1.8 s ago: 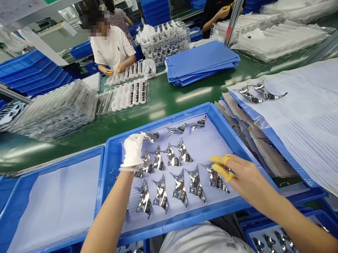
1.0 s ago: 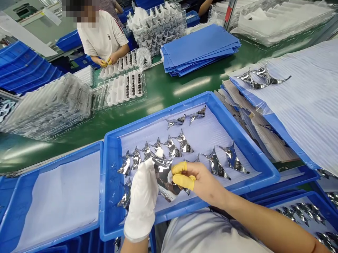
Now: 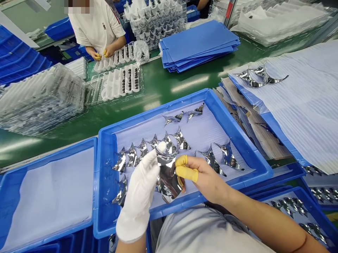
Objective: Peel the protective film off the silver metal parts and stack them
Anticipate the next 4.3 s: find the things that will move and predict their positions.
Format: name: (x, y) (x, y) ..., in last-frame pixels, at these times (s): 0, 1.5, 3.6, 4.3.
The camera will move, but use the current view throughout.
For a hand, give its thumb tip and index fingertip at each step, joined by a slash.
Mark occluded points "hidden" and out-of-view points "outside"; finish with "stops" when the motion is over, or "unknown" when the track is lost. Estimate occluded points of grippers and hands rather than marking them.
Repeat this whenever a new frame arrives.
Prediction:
shiny silver curved metal part: (169, 176) (163, 169) (168, 176) (164, 173)
left hand: (158, 165)/(158, 150) (157, 166)/(150, 143) (157, 162)/(161, 150) (155, 167)/(153, 149)
right hand: (174, 171)/(179, 177) (174, 174)/(175, 182) (173, 178)/(179, 184) (176, 185)/(175, 192)

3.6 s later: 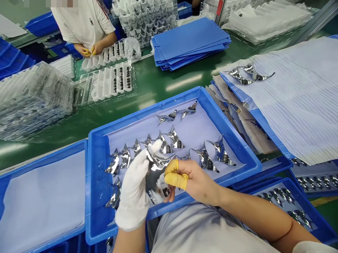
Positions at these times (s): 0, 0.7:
left hand: (148, 162)/(152, 149) (146, 168)/(144, 149)
right hand: (162, 178)/(170, 184) (167, 184)/(166, 192)

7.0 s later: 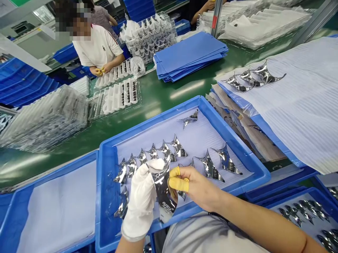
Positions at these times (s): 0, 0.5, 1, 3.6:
shiny silver curved metal part: (164, 190) (144, 185) (146, 192) (158, 196)
right hand: (168, 181)/(172, 190) (165, 192)/(163, 201) (166, 190)/(169, 197) (158, 198)/(165, 196)

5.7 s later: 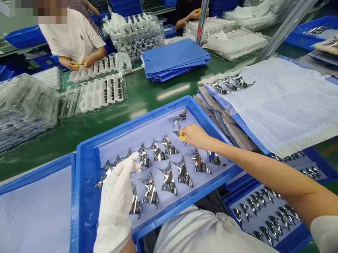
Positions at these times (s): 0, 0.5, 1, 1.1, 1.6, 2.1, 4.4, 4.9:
shiny silver curved metal part: (179, 117) (179, 115) (167, 142) (160, 167) (155, 176) (160, 178) (158, 184) (151, 181)
right hand: (183, 137)/(182, 139) (173, 122)/(176, 120) (167, 143)/(169, 147) (165, 166)/(172, 169) (165, 185)/(160, 187) (166, 176)/(171, 178) (161, 194)/(165, 191) (162, 193)/(164, 197)

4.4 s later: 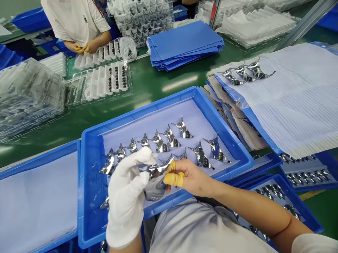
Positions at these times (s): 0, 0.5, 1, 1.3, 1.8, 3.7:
shiny silver curved metal part: (157, 177) (152, 173) (158, 172) (152, 177) (151, 178) (192, 121)
left hand: (144, 170)/(140, 154) (140, 165)/(138, 152) (153, 167)/(141, 141) (139, 155)/(142, 148) (139, 158)/(140, 147) (92, 189)/(97, 185)
right hand: (160, 186)/(166, 183) (162, 185)/(164, 189) (163, 170)/(168, 173) (158, 178)/(163, 182) (155, 171)/(160, 175) (188, 131)/(190, 129)

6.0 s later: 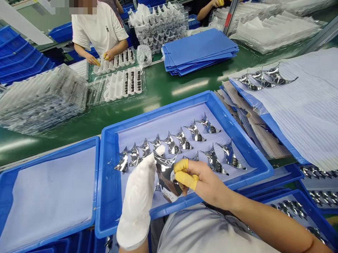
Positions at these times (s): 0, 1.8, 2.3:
left hand: (150, 166)/(156, 158) (160, 167)/(156, 154) unknown
right hand: (174, 176)/(176, 182) (168, 174)/(174, 179) (164, 184)/(171, 187)

